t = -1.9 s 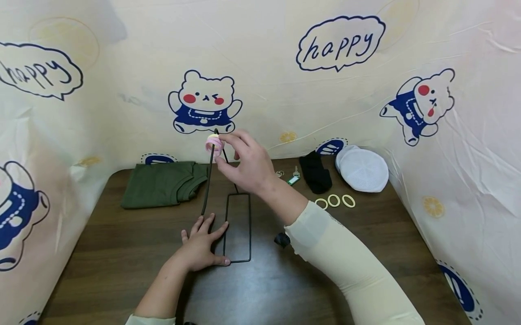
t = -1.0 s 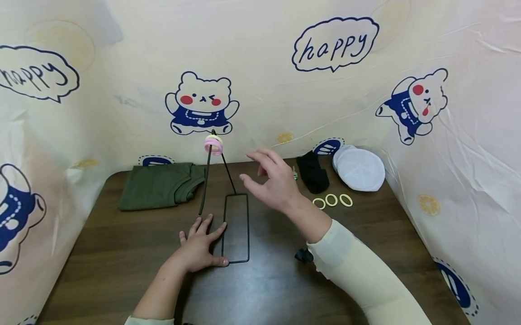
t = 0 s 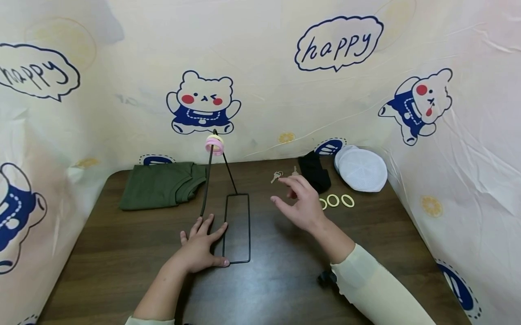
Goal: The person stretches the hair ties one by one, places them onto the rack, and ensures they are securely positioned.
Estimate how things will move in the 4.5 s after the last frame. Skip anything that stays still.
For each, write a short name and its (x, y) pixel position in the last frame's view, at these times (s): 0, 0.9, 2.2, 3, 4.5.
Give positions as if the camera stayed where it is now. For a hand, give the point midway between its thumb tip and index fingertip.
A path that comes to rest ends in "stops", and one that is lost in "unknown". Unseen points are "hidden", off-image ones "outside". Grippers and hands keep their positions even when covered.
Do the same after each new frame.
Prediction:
yellow hair tie: (322, 203) (322, 203) (320, 204) (316, 206) (286, 198)
right hand: (267, 190) (294, 202) (311, 204) (305, 204) (276, 198)

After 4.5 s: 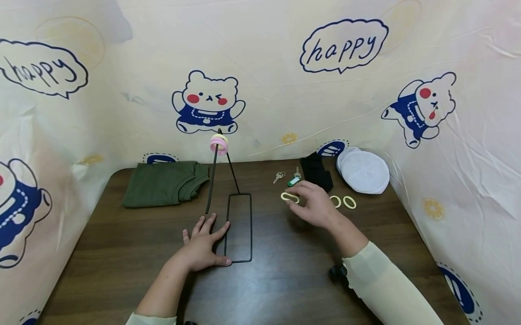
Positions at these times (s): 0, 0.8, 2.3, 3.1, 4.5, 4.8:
yellow hair tie: (290, 198) (265, 198) (224, 222) (213, 214) (222, 172) (223, 166)
right hand: (278, 198) (253, 200) (212, 223) (199, 216) (208, 173) (209, 166)

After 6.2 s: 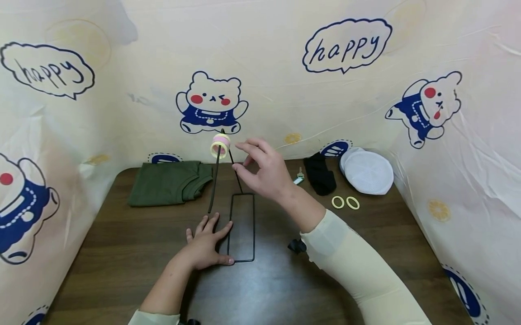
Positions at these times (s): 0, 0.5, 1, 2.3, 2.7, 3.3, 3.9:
right hand: (226, 156) (244, 169) (264, 183) (302, 201) (314, 201) (326, 201) (326, 201)

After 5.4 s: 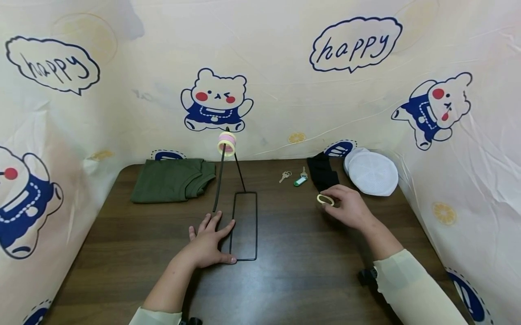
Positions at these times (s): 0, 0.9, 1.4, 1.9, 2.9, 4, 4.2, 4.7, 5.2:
yellow hair tie: (326, 200) (296, 196) (279, 202) (263, 208) (229, 227) (221, 204) (223, 197) (226, 179) (228, 166)
right hand: (315, 201) (285, 198) (268, 204) (251, 212) (217, 231) (208, 207) (210, 201) (212, 183) (214, 166)

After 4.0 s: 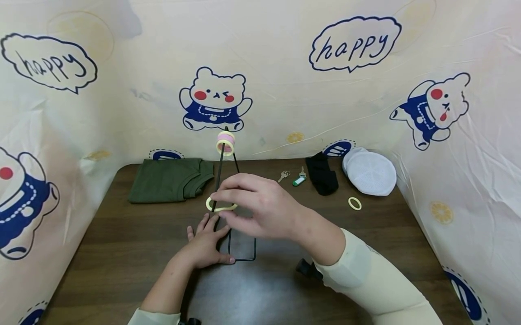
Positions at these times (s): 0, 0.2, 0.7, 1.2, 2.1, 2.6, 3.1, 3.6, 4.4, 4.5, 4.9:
yellow hair tie: (221, 204) (222, 196) (225, 179) (227, 165) (228, 148) stops
right hand: (208, 207) (209, 200) (211, 182) (213, 166) (216, 148) (227, 153) (240, 160) (256, 169) (283, 183) (285, 185) (299, 193)

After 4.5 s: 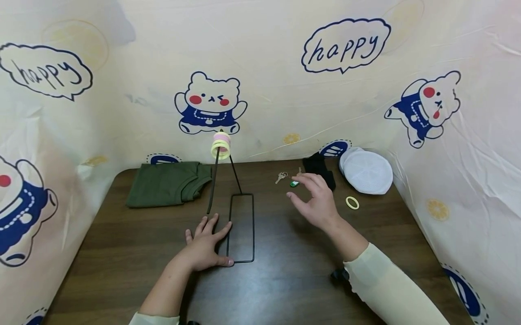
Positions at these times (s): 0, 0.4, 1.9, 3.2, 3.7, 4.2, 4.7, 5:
yellow hair tie: (353, 203) (353, 203) (351, 203) (351, 201) (343, 200) (327, 198) (312, 196) (300, 196)
right hand: (282, 187) (296, 194) (337, 200) (342, 197) (333, 196) (318, 195) (302, 195) (290, 196)

